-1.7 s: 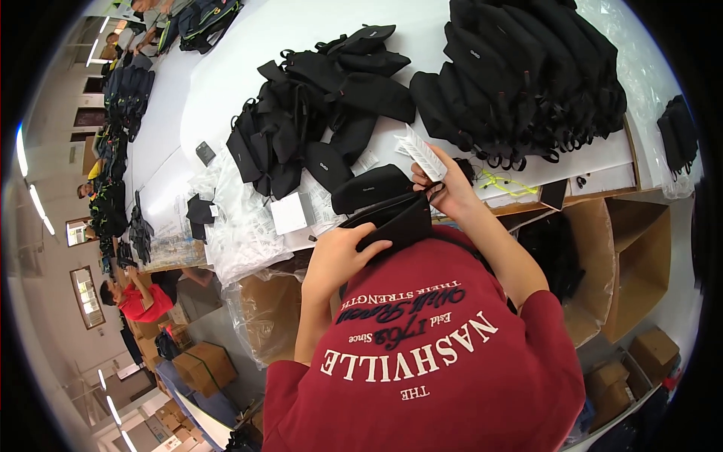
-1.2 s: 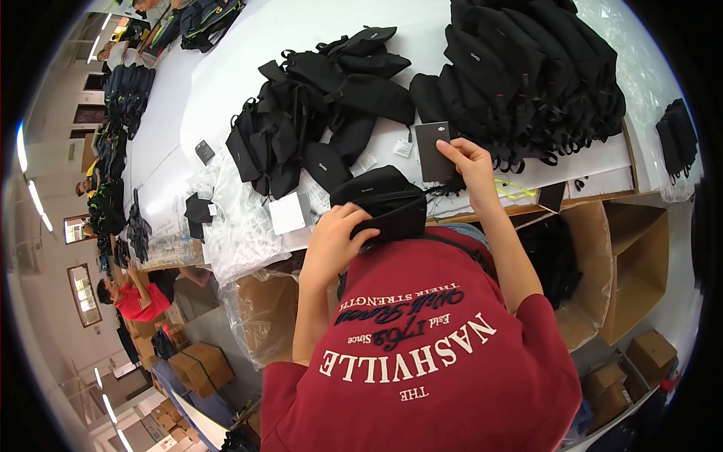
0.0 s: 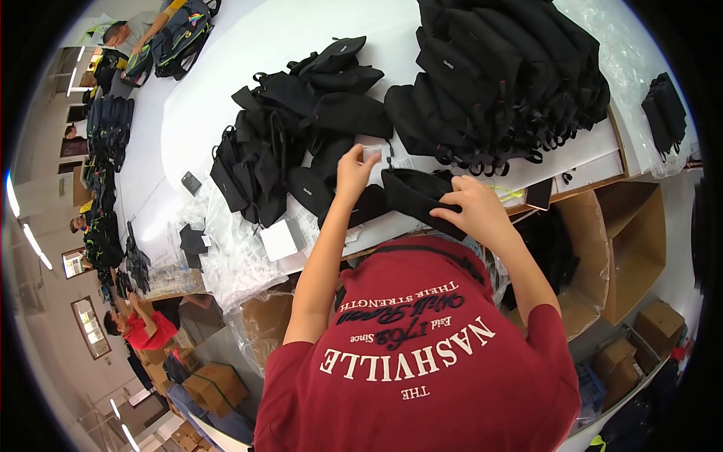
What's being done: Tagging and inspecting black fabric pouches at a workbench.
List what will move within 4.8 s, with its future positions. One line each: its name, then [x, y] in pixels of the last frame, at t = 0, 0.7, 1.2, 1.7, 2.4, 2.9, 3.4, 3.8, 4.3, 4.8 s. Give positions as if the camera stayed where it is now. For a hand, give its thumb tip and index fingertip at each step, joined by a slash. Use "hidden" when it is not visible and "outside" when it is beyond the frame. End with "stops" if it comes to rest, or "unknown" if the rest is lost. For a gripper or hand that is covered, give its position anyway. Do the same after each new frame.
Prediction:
black fabric zip pouch: [420, 199] [357, 188] [354, 186] [375, 195] [354, 182] [375, 220] [390, 217] [550, 5] [521, 13] [531, 26]
left hand: [379, 155]/[369, 156] [351, 201]/[353, 179] [340, 198]/[339, 178] [365, 200]/[375, 190] [320, 187]/[341, 172] [338, 235]/[326, 212] [343, 244]/[335, 224] [306, 222]/[305, 213] [305, 222]/[284, 211] [289, 231]/[268, 230]
right hand: [437, 217]/[447, 207] [380, 219]/[381, 191] [417, 188]/[406, 180] [385, 162]/[391, 157] [385, 220]/[356, 196] [406, 229]/[394, 199] [436, 229]/[418, 215] [589, 44]/[605, 34] [545, 43]/[563, 11] [420, 191]/[421, 188]

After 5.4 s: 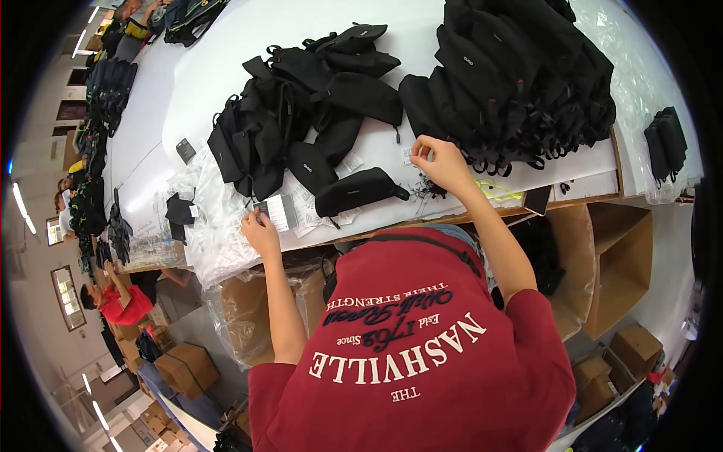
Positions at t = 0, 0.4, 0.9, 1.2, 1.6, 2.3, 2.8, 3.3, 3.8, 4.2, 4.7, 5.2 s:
black fabric zip pouch: [355, 192] [355, 192] [355, 192] [355, 192] [355, 192] [355, 192] [347, 193] [335, 203] [338, 205] [364, 208] [373, 213] [386, 222]
black hang tag with white label: [271, 214] [269, 212] [346, 195] [391, 207] [392, 213] [396, 221] [408, 186] [444, 164] [376, 208] [366, 197] [383, 191] [390, 199]
thin black tag string: [419, 162] [421, 156] [429, 169] [413, 196] [397, 190] [397, 194] [429, 166] [470, 148] [370, 207] [368, 223] [367, 219] [381, 228]
left hand: [264, 213]/[257, 210] [260, 212]/[253, 207] [341, 191]/[332, 175] [386, 199]/[378, 180] [391, 204]/[385, 186] [391, 201]/[394, 193] [395, 196]/[399, 180] [384, 206]/[384, 186] [356, 226]/[359, 220] [359, 229]/[353, 227] [355, 225]/[354, 219] [352, 225]/[339, 190]
right hand: [414, 161]/[418, 157] [428, 153]/[433, 152] [434, 166]/[438, 162] [419, 188]/[423, 184] [405, 193]/[408, 189] [402, 194]/[404, 195] [431, 165]/[430, 173] [475, 140]/[469, 145] [382, 209]/[382, 203] [380, 219]/[380, 215] [389, 217]/[388, 210] [409, 216]/[410, 208]

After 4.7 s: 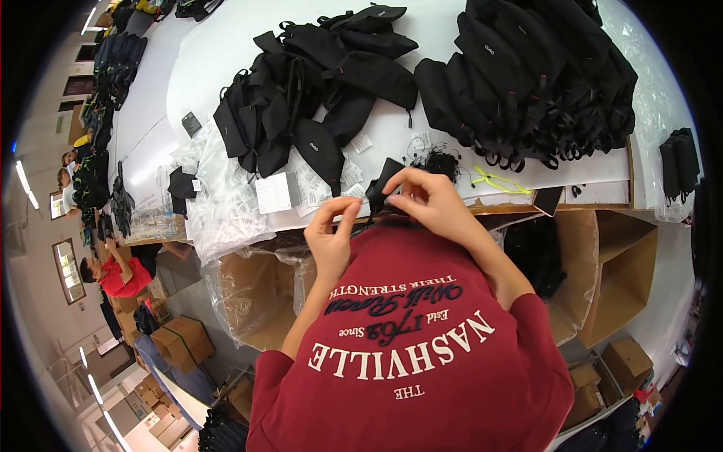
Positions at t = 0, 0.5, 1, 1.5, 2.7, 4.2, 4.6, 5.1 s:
black fabric zip pouch: [378, 199] [389, 207] [387, 210] [388, 211] [394, 195] [389, 204] [392, 207] [353, 203]
black hang tag with white label: [391, 175] [398, 184] [397, 194] [394, 198] [400, 182] [427, 142] [426, 162] [425, 180]
thin black tag string: [372, 203] [386, 214] [390, 221] [391, 221] hidden hidden hidden [391, 158]
left hand: [359, 208]/[359, 201] [355, 208]/[344, 171] [383, 222]/[370, 182] [386, 226]/[374, 185] [399, 213]/[393, 193] [370, 215]/[362, 207] [378, 219]/[375, 216] [331, 208]/[337, 190]
right hand: [395, 203]/[394, 196] [416, 204]/[417, 196] [398, 216]/[397, 209] [398, 218]/[400, 207] [406, 208]/[410, 196] [445, 175]/[442, 146] [412, 182]/[396, 162] [424, 190]/[414, 159]

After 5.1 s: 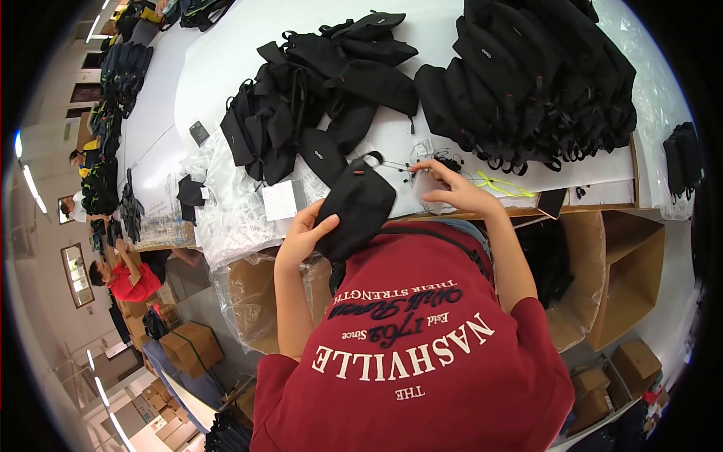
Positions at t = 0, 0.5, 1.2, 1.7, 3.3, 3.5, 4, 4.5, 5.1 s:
black fabric zip pouch: [356, 210] [373, 225] [351, 231] [378, 220] [416, 202] [416, 195] [411, 203] [373, 173] [394, 183]
black hang tag with white label: [427, 186] [396, 166] [446, 147] [491, 132] hidden hidden hidden hidden hidden
small white desiccant sachet: hidden hidden hidden [358, 200] hidden [358, 199] [388, 176] hidden hidden
thin black tag string: [393, 165] [398, 176] [404, 193] [440, 158] hidden hidden hidden hidden hidden
left hand: [334, 215]/[340, 197] [360, 249]/[357, 245] [333, 235]/[331, 236] [362, 238]/[360, 229] [381, 185]/[378, 181] [360, 203]/[348, 194] [374, 182]/[364, 175] [368, 184]/[376, 163] [393, 191]/[399, 172]
right hand: [426, 197]/[416, 166] [416, 201]/[406, 160] [434, 223]/[413, 168] [480, 141]/[476, 137] [419, 208]/[430, 198] [426, 199]/[437, 195] [419, 210]/[430, 204] [398, 196]/[406, 185] [412, 138]/[399, 139]

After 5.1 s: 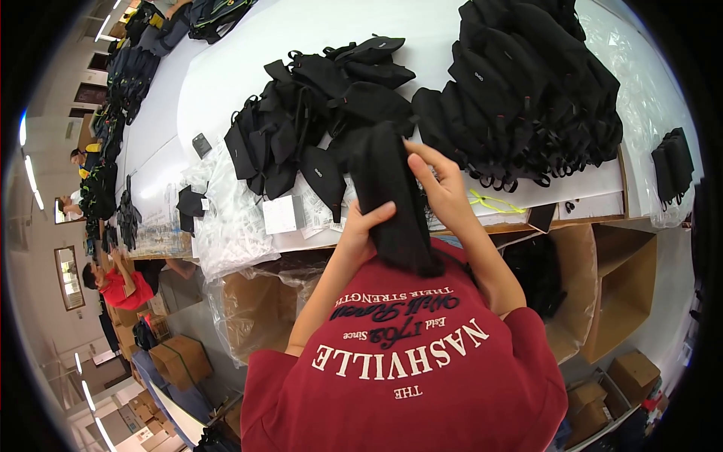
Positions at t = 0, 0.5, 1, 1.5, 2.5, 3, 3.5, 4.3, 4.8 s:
black fabric zip pouch: [393, 198] [377, 193] [340, 181] [345, 169] [406, 212] [584, 19] [580, 40] stops
thin black tag string: hidden hidden hidden hidden hidden hidden hidden [418, 171] [408, 159]
left hand: [392, 205]/[396, 188] [369, 182]/[384, 179] [327, 178]/[342, 173] [334, 168]/[342, 159] [351, 227]/[360, 203] [311, 225]/[296, 220] [343, 236]/[328, 229] [292, 214]/[286, 216] [285, 221]/[261, 224]
right hand: [410, 155]/[398, 157] [399, 180]/[405, 173] [384, 233]/[382, 222] [404, 196]/[401, 170] [445, 206]/[444, 193] [609, 40]/[615, 37] [552, 115]/[550, 105] [426, 177]/[426, 174] [412, 171]/[415, 168]

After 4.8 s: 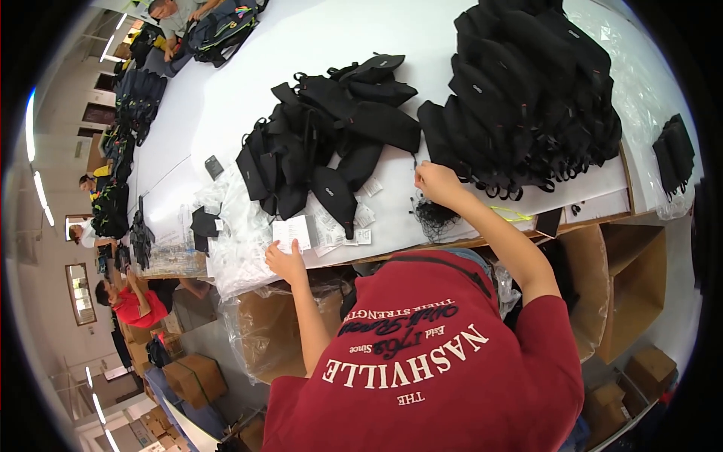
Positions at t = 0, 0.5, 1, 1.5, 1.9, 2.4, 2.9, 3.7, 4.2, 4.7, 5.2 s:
black fabric zip pouch: [334, 195] [334, 195] [334, 195] [334, 195] [334, 195] [334, 195] [334, 195] [332, 186] [343, 198] [367, 210] [369, 207]
black hang tag with white label: [290, 234] [288, 235] [335, 231] [370, 229] [377, 231] [384, 230] [383, 241] [383, 228] [383, 222] [383, 216] [382, 210]
thin black tag string: [415, 173] [393, 188] [393, 211] [395, 211] [396, 213] [397, 213] [395, 218] [388, 216] [391, 218] [390, 230] [384, 217]
left hand: [298, 240]/[274, 243] [294, 245]/[267, 239] [344, 238]/[339, 231] [402, 256]/[384, 215] [388, 231]/[384, 230] [390, 232]/[386, 223] [375, 235]/[379, 231] [354, 206]/[352, 205] [363, 223]/[361, 221] [385, 236]/[386, 226] [352, 229]/[360, 227]
right hand: [419, 185]/[423, 182] [399, 175]/[398, 161] [400, 214]/[394, 194] [403, 214]/[404, 192] [401, 223]/[404, 202] [401, 222]/[406, 204] [400, 224]/[402, 217] [393, 235]/[398, 237] [397, 230]/[400, 228] [397, 238]/[396, 234] [408, 213]/[406, 208]

